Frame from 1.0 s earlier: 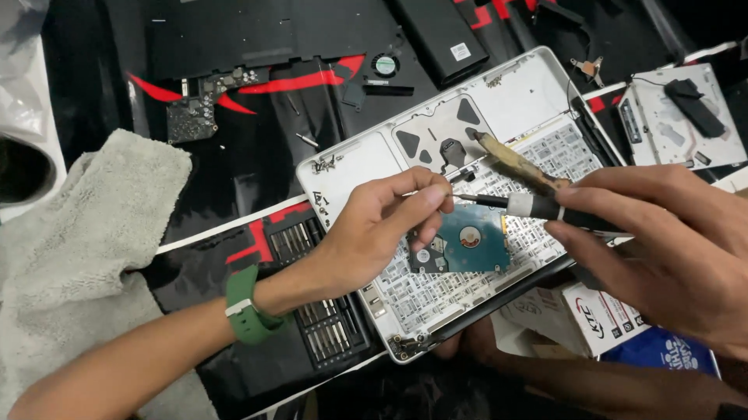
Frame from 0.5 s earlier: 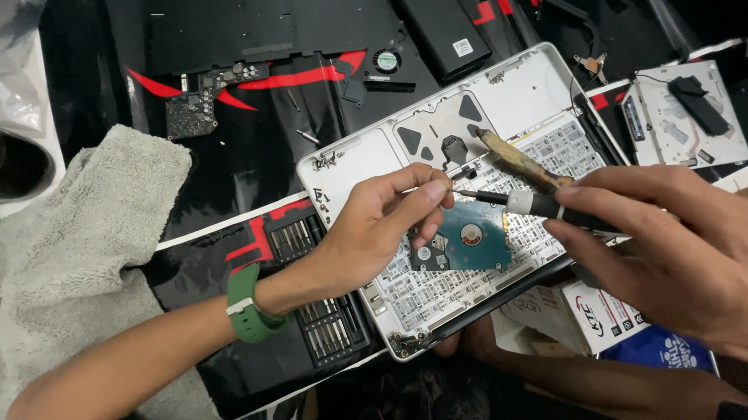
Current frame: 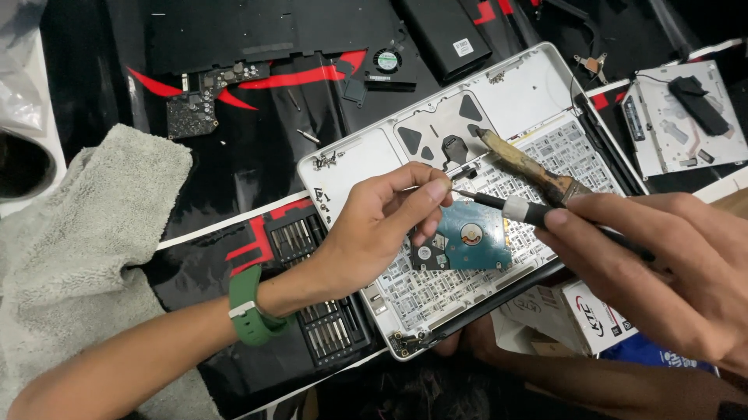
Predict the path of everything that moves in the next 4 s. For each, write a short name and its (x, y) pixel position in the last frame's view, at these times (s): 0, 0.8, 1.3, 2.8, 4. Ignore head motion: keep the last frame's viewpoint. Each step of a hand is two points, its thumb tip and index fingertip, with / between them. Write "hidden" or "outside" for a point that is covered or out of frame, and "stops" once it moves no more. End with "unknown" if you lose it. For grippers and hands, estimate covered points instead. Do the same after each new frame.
black precision screwdriver with silver collar: (534, 213) (537, 212) (582, 197) (573, 199) (557, 181)
left hand: (438, 189)/(453, 202) (439, 187)/(454, 193) (453, 208)/(461, 204) (470, 309)/(496, 241) (471, 307)/(496, 242)
right hand: (559, 249)/(549, 217) (554, 247)/(554, 213) (607, 234)/(613, 175) (593, 220)/(594, 178) (536, 207)/(534, 141)

